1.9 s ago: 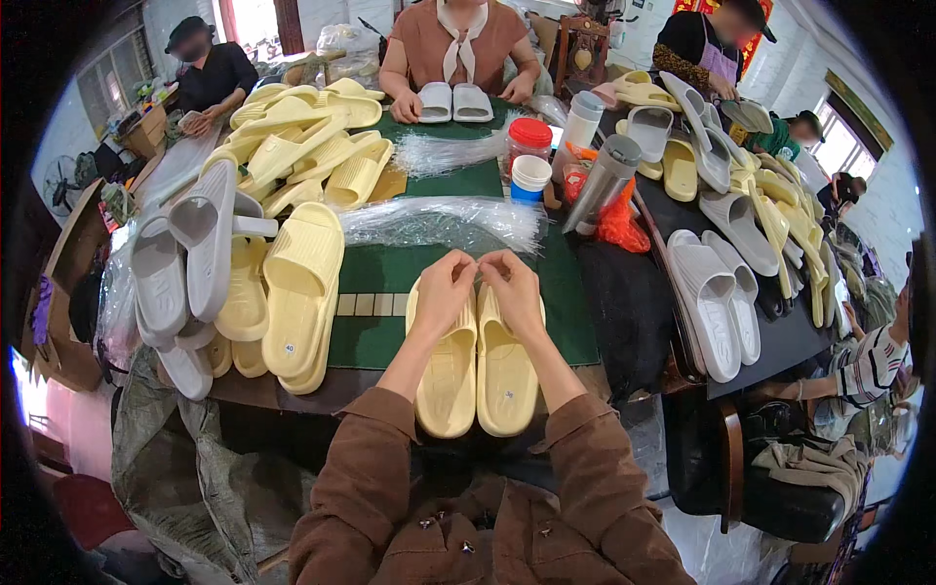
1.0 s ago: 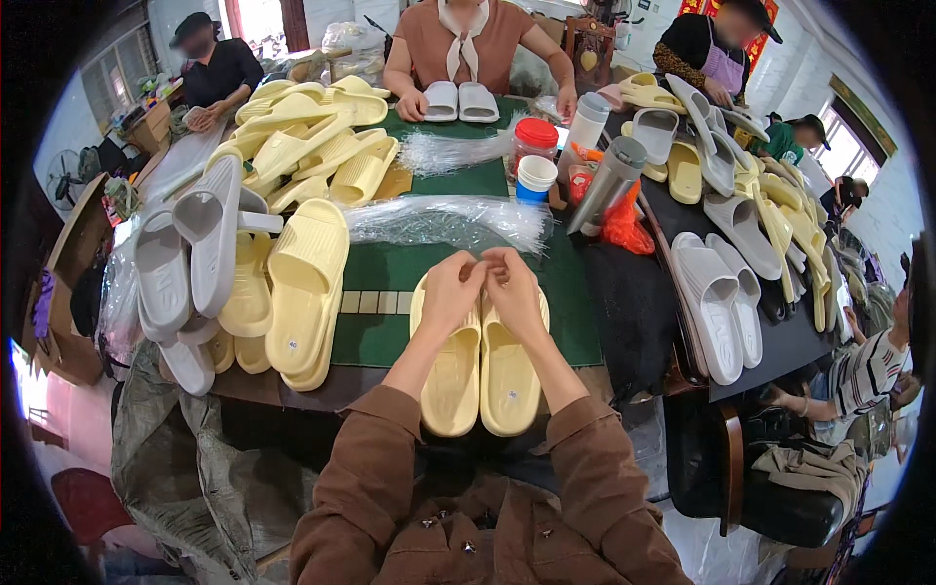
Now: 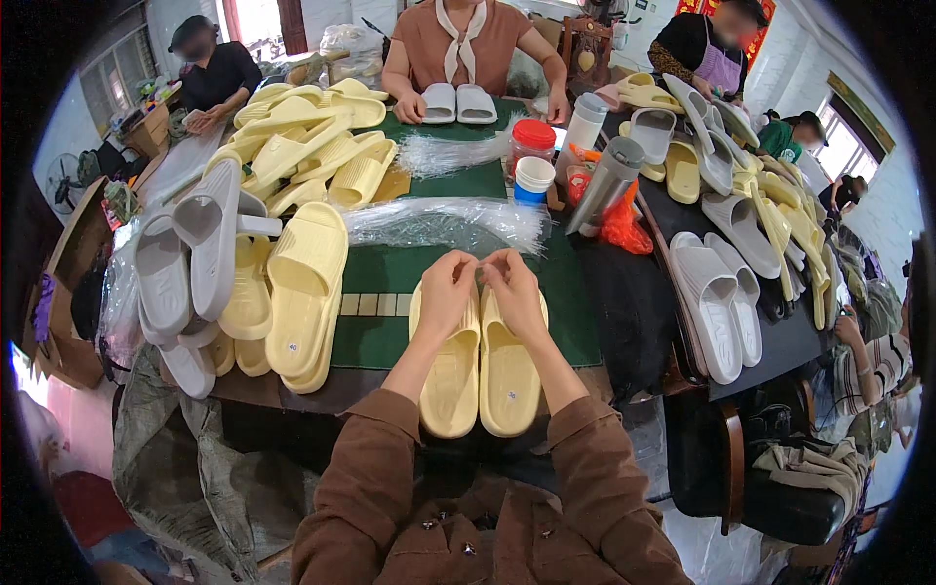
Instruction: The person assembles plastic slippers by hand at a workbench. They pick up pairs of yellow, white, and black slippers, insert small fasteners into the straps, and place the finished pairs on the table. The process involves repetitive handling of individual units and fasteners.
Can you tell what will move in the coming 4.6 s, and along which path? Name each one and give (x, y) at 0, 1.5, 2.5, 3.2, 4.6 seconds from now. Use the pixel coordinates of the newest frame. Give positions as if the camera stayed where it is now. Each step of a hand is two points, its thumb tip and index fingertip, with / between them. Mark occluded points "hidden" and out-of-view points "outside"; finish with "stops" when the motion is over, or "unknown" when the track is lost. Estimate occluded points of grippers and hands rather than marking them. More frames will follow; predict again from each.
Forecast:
right hand: (487, 266)/(488, 263) (490, 260)/(490, 243) (549, 243)/(534, 249) (551, 237)/(542, 241) (474, 353)/(496, 334)

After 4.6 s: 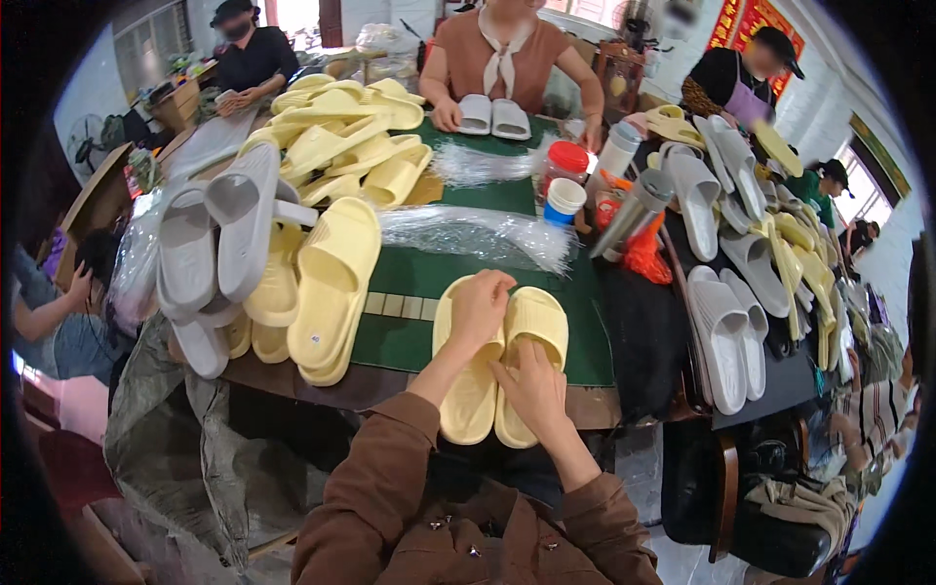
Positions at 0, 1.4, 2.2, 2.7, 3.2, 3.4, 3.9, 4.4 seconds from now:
yellow slipper, left foot: (469, 366) (467, 360) (414, 347) (414, 346) (384, 331) (382, 333) (384, 325) (388, 318)
yellow slipper, right foot: (531, 361) (532, 359) (487, 363) (490, 359) (456, 341) (455, 341) (446, 341) (449, 336)
clear plastic loop fastener: hidden hidden hidden (559, 320) (552, 301) (553, 300) (559, 310) hidden
left hand: (503, 285)/(509, 283) (456, 382)/(445, 332) (452, 399)/(444, 350) (472, 384)/(472, 337) (428, 361)/(425, 321) (425, 362)/(423, 323) (420, 357)/(420, 322) (423, 351)/(424, 316)
right hand: (494, 364)/(517, 348) (492, 353)/(515, 355) (495, 374)/(491, 354) (581, 361)/(568, 352) (590, 363)/(576, 353) (586, 364)/(572, 354) (601, 372)/(586, 364) (743, 345)/(752, 336)

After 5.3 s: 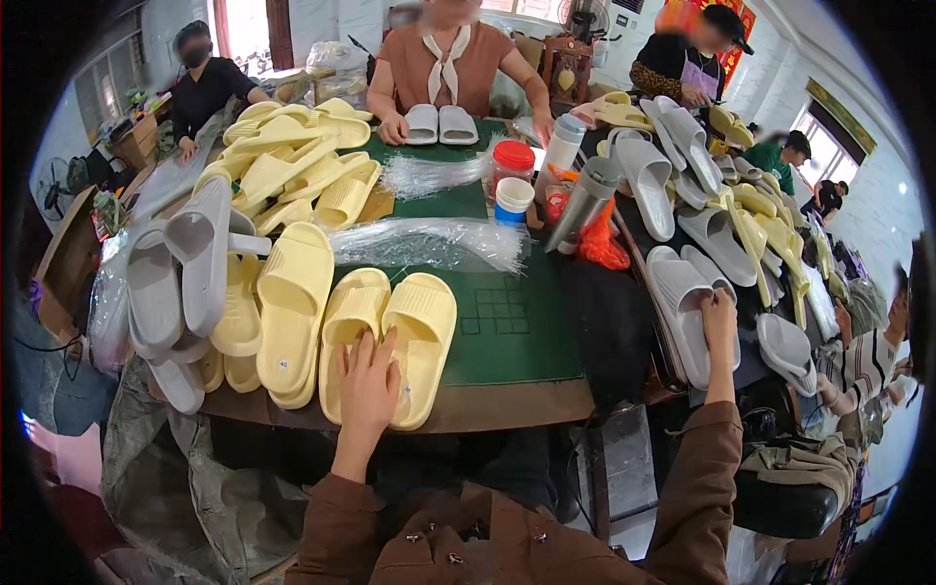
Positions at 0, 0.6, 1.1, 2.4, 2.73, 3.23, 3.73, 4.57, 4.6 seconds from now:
light grey slipper, left foot: (682, 312) (675, 333) (616, 339) (408, 358) (412, 359) (422, 364) (433, 359) stops
light grey slipper, right foot: (715, 291) (707, 301) (649, 280) (473, 340) (477, 343) (496, 361) (499, 362) (509, 361) (509, 361)
left hand: (392, 365)/(390, 330) (391, 366)/(388, 330) (393, 367)/(389, 331) (353, 356)/(352, 333) (388, 365)/(366, 314) (385, 370)/(372, 309) (411, 361)/(383, 307) (433, 382)/(426, 329) (433, 382)/(426, 329)
right hand: (705, 297)/(713, 291) (705, 311)/(711, 312) (654, 316)/(657, 292) (472, 365)/(478, 335) (503, 340)/(520, 302) (534, 352)/(526, 311) (536, 362)/(528, 324) (611, 232)/(581, 218) (624, 205)/(589, 188)

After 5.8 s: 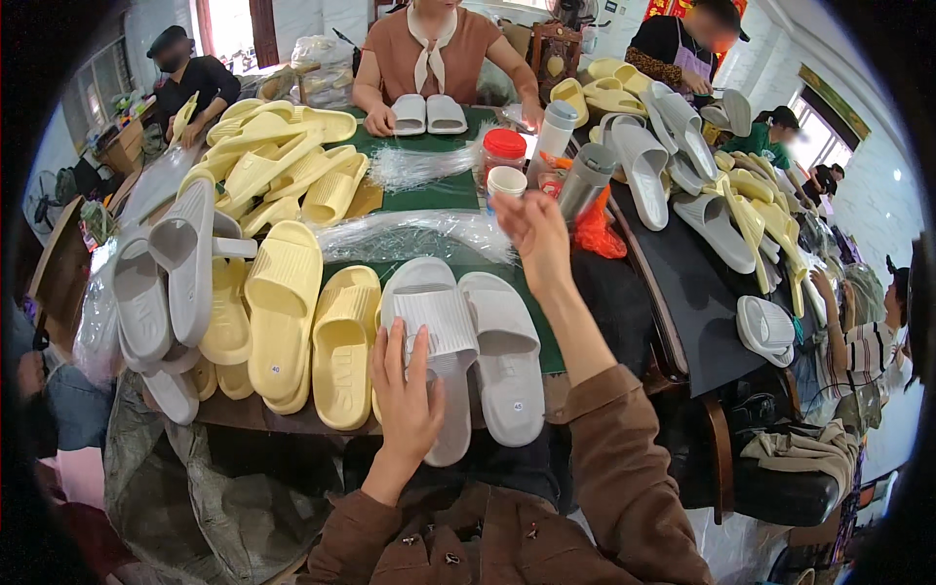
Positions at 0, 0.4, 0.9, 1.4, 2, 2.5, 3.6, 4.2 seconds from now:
clear plastic loop fastener: hidden hidden hidden hidden hidden (520, 265) (477, 448) (480, 430)
left hand: (431, 383)/(421, 331) (431, 382)/(420, 333) (429, 381)/(418, 332) (429, 381)/(418, 332) (428, 383)/(420, 333) (425, 386)/(420, 343) (445, 414)/(464, 406) (473, 437)/(488, 427)
right hand: (534, 198)/(524, 196) (531, 258)/(524, 254) (532, 260)/(522, 257) (520, 258)/(511, 256) (516, 251)/(507, 249) (547, 257)/(530, 253) (511, 416)/(483, 422) (509, 396)/(482, 394)

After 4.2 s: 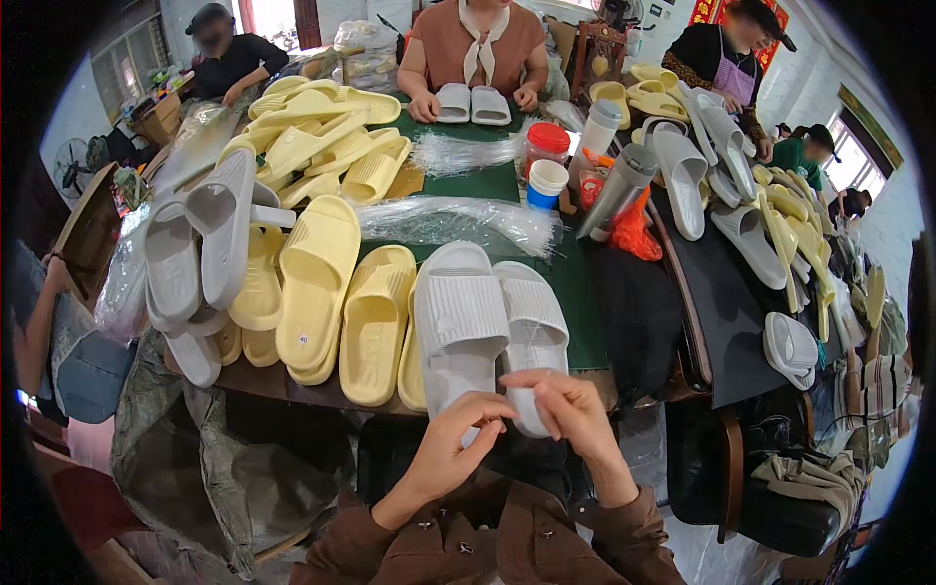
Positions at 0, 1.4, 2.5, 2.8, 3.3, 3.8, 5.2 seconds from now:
light grey slipper, right foot: (534, 344) (534, 344) (534, 344) (534, 344) (534, 347) (533, 346) (540, 363)
clear plastic loop fastener: (505, 417) (529, 459) (517, 448) (515, 454) (512, 435) hidden hidden
left hand: (496, 424)/(512, 415) (481, 387)/(479, 348) (487, 419)/(503, 398) (481, 416)/(486, 378) (482, 379)/(470, 334) (506, 367)/(480, 325) (516, 361)/(500, 353)
right hand: (537, 386)/(511, 382) (569, 367)/(569, 359) (511, 374)/(507, 375) (531, 369)/(519, 368) (545, 361)/(539, 348) (516, 343)/(517, 331) (524, 337)/(512, 347)

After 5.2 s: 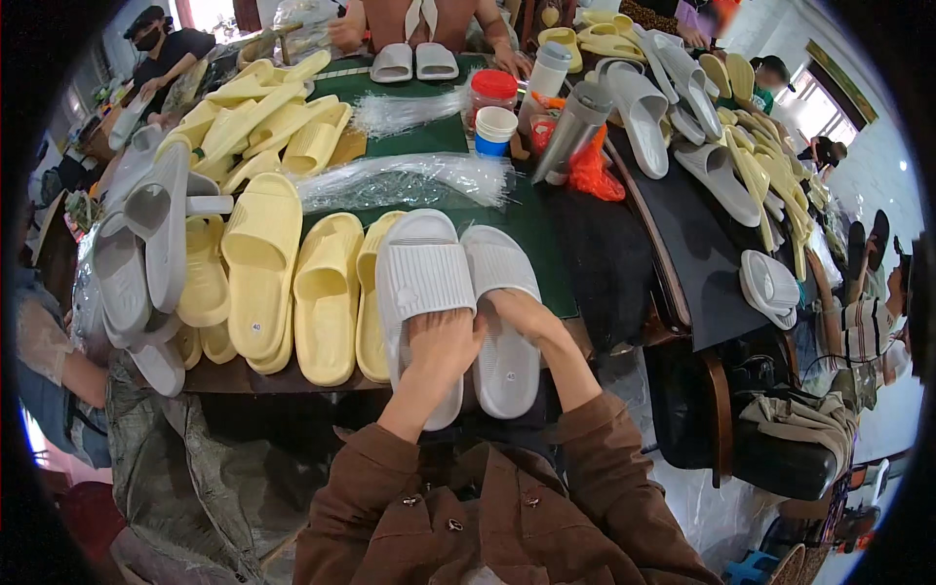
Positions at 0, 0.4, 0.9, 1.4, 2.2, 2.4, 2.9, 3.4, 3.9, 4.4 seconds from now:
left hand: (481, 318)/(462, 311) (491, 342)/(456, 315) (491, 327)/(459, 310) (480, 321)/(462, 308) (484, 316)/(462, 308) (485, 313)/(463, 304) (483, 311)/(464, 303) (484, 312)/(463, 311) (487, 332)/(474, 318) (467, 225)/(461, 223)
right hand: (486, 292)/(475, 303) (484, 293)/(477, 306) (482, 296)/(477, 309) (486, 307)/(486, 301) (473, 233)/(470, 225) (476, 230)/(473, 223) (484, 221)/(478, 216) (473, 225)/(468, 227) (485, 219)/(478, 221) (481, 222)/(474, 222)

